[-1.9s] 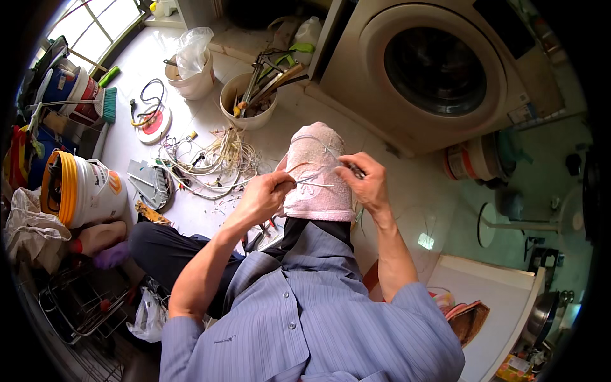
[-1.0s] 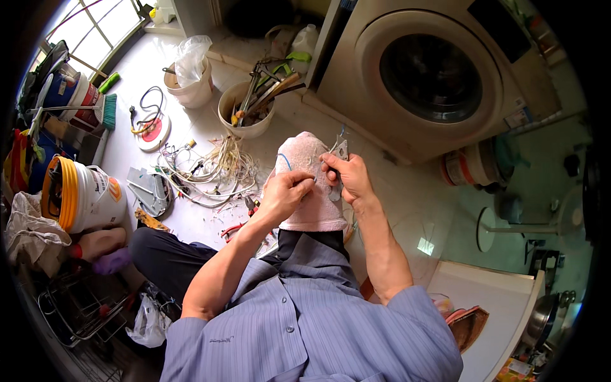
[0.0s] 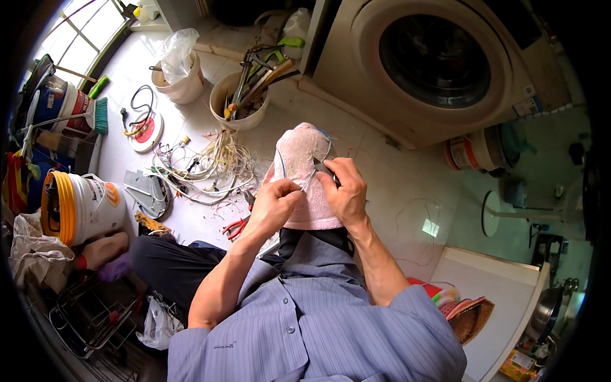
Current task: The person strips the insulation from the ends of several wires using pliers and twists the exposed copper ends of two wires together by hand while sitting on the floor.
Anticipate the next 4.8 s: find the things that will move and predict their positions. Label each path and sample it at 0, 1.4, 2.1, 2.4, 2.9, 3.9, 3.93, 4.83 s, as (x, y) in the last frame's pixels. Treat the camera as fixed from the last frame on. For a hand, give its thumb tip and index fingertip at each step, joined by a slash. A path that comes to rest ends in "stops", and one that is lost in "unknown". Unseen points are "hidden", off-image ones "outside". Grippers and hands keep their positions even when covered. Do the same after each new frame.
thin blue insulated wire: (307, 183) (282, 212) (305, 198) (313, 180) (317, 173) (314, 175) stops
metal utility knife: (326, 169) (336, 166) (340, 165) (337, 165) (328, 173) stops
left hand: (301, 195)/(301, 197) (241, 257)/(240, 257) (298, 209)/(296, 203) (304, 193)/(301, 190) (311, 187)/(307, 184) (307, 185)/(304, 186) (307, 184)/(304, 185) (304, 194)/(301, 193)

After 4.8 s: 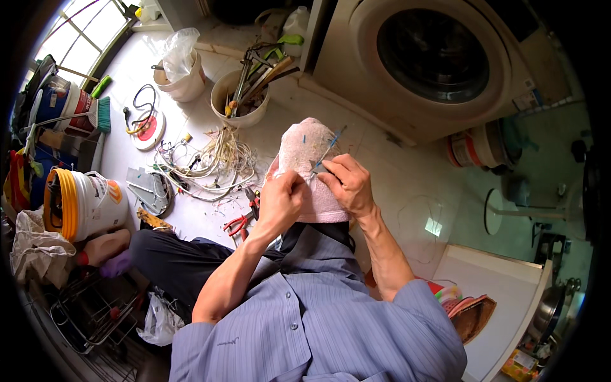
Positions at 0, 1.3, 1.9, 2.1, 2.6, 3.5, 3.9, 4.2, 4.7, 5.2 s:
thin blue insulated wire: (311, 173) (294, 188) (285, 195) (284, 197) (283, 201) (244, 191) (202, 170) (179, 161) (183, 177) (190, 170)
metal utility knife: (324, 168) (326, 161) (326, 161) (325, 161) (326, 163) (272, 154) (206, 167) (273, 206) (275, 214) (278, 222)
large red and black combination pliers: (254, 202) (254, 202) (254, 202) (254, 202) (254, 202) (254, 202) (254, 202) (254, 202) (252, 201) (221, 198)
left hand: (302, 188)/(300, 187) (290, 200)/(287, 201) (280, 204)/(277, 206) (279, 210)/(276, 211) (280, 217)/(279, 219) (229, 214)/(231, 216) (198, 175)/(204, 180) (176, 166)/(181, 169) (180, 179)/(186, 184) (186, 170)/(191, 174)
right hand: (321, 176)/(327, 164) (325, 168)/(329, 157) (326, 169)/(330, 157) (325, 170)/(330, 158) (325, 170)/(329, 158) (267, 163)/(267, 157) (208, 171)/(205, 163) (262, 184)/(269, 185) (264, 221)/(269, 204) (237, 207)/(243, 209)

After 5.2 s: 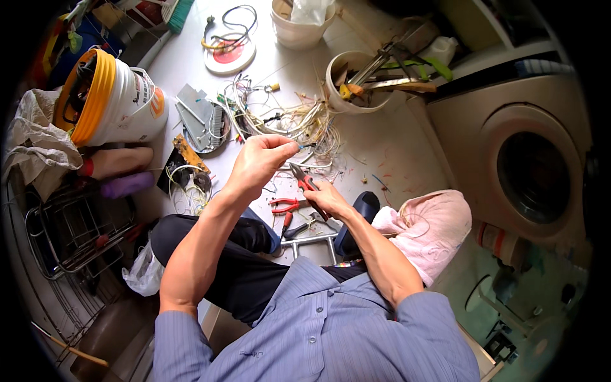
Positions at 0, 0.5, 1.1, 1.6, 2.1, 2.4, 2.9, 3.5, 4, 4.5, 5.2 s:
thin blue insulated wire: (302, 146) (308, 122) (327, 142) (335, 153) (329, 135) (325, 182) (350, 198) (343, 163) (340, 150) (346, 163) (351, 176)
large red and black combination pliers: (308, 188) (353, 193) (344, 186) (350, 185) (363, 198) (361, 180) (396, 171) (369, 179) (365, 197) (361, 191) (359, 198)
left hand: (298, 146)/(298, 150) (305, 124)/(305, 131) (325, 142)/(323, 146) (334, 155)/(331, 156) (323, 132)/(323, 137) (319, 141)/(314, 151) (344, 164)/(342, 171) (338, 162)/(343, 163) (334, 152)/(336, 150) (343, 166)/(344, 165) (347, 174)/(348, 176)
right hand: (304, 194)/(307, 198) (348, 197)/(337, 174) (341, 197)/(340, 173) (339, 193)/(342, 194) (344, 198)/(336, 207) (344, 171)/(332, 170) (357, 179)/(359, 172) (355, 185)/(346, 183) (363, 209)/(357, 205) (354, 201)/(355, 190) (351, 213)/(347, 229)

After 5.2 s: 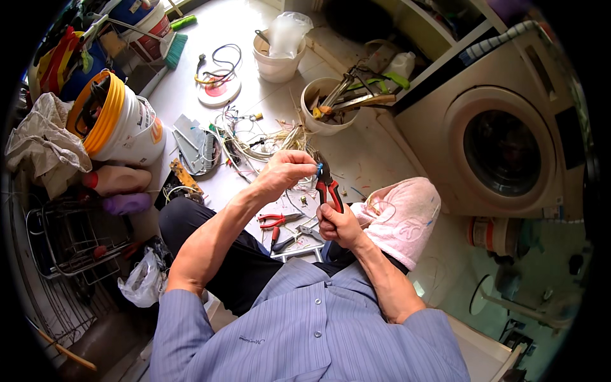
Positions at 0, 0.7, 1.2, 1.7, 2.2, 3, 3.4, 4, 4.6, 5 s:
thin blue insulated wire: (318, 169) (311, 193) (308, 181) (307, 176) (322, 179) (319, 175) (320, 174) (321, 177) (321, 173) (316, 179)
large red and black combination pliers: (327, 187) (323, 198) (321, 201) (308, 207) stops
left hand: (314, 168)/(316, 170) (303, 194)/(309, 193) (304, 176)/(306, 181) (304, 172)/(301, 180) (313, 181)/(317, 186) (318, 179)/(319, 184) (313, 177)/(316, 177) (316, 178)/(320, 184) (315, 173)/(318, 161) (313, 172)/(317, 173)
right hand: (324, 205)/(323, 221) (319, 213)/(325, 221) (314, 210)/(319, 218) (311, 182)/(307, 176) (333, 165)/(328, 173) (323, 172)/(318, 171) (329, 168)/(325, 169) (325, 169)/(324, 172) (316, 182)/(319, 184) (311, 191)/(310, 194)

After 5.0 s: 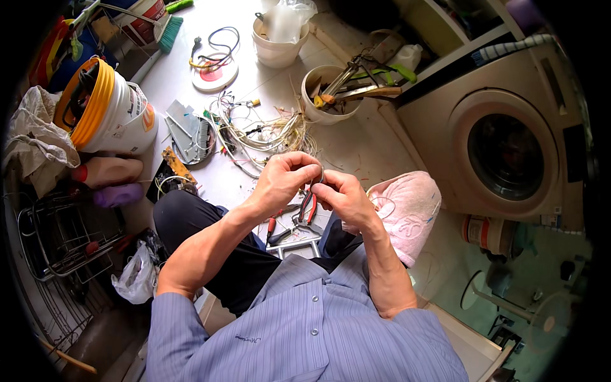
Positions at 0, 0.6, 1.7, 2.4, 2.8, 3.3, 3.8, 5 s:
thin blue insulated wire: (321, 176) (320, 174) (352, 169) (295, 172) (311, 167) (253, 114) (287, 122) (301, 151)
left hand: (318, 168)/(321, 169) (317, 167)/(317, 172) (281, 127)/(285, 133) (271, 118)/(278, 119) (310, 150)/(317, 155) (254, 104)/(261, 106) (280, 108)/(287, 110) (281, 109)/(290, 111)
right hand: (315, 188)/(313, 191) (326, 173)/(323, 172) (396, 152)/(389, 154) (301, 181)/(302, 182) (308, 177)/(307, 182) (330, 202)/(332, 204) (172, 213)/(163, 179) (307, 163)/(305, 162)

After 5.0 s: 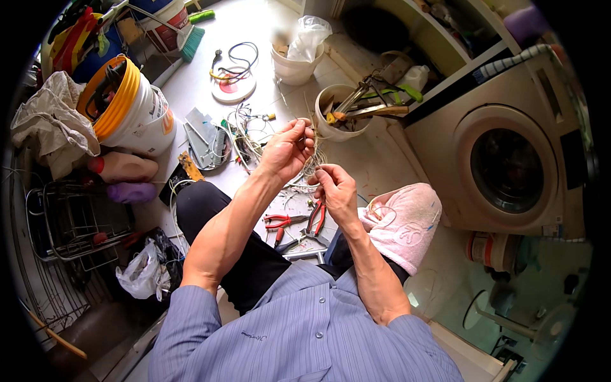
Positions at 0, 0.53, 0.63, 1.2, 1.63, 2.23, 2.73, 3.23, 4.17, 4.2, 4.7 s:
thin blue insulated wire: (314, 160) (333, 168) (339, 166) (336, 174) (335, 175) (338, 180) (340, 188) (340, 178) (346, 184) (347, 184) (317, 162)
left hand: (298, 121)/(306, 123) (297, 126)/(306, 136) (311, 148)/(309, 162) (329, 172)/(335, 175) (327, 173)/(328, 178) (334, 182)/(336, 177) (327, 189)/(329, 184) (325, 180)/(326, 181) (326, 176)/(326, 180) (326, 176)/(326, 179) (316, 163)/(315, 166)
right hand: (319, 172)/(317, 171) (337, 172)/(335, 171) (342, 171)/(342, 170) (344, 178)/(344, 176) (345, 177)/(346, 170) (343, 184)/(341, 174) (351, 188)/(353, 186) (354, 184)/(355, 174) (358, 176)/(356, 173) (360, 175)/(358, 173) (414, 168)/(410, 168)

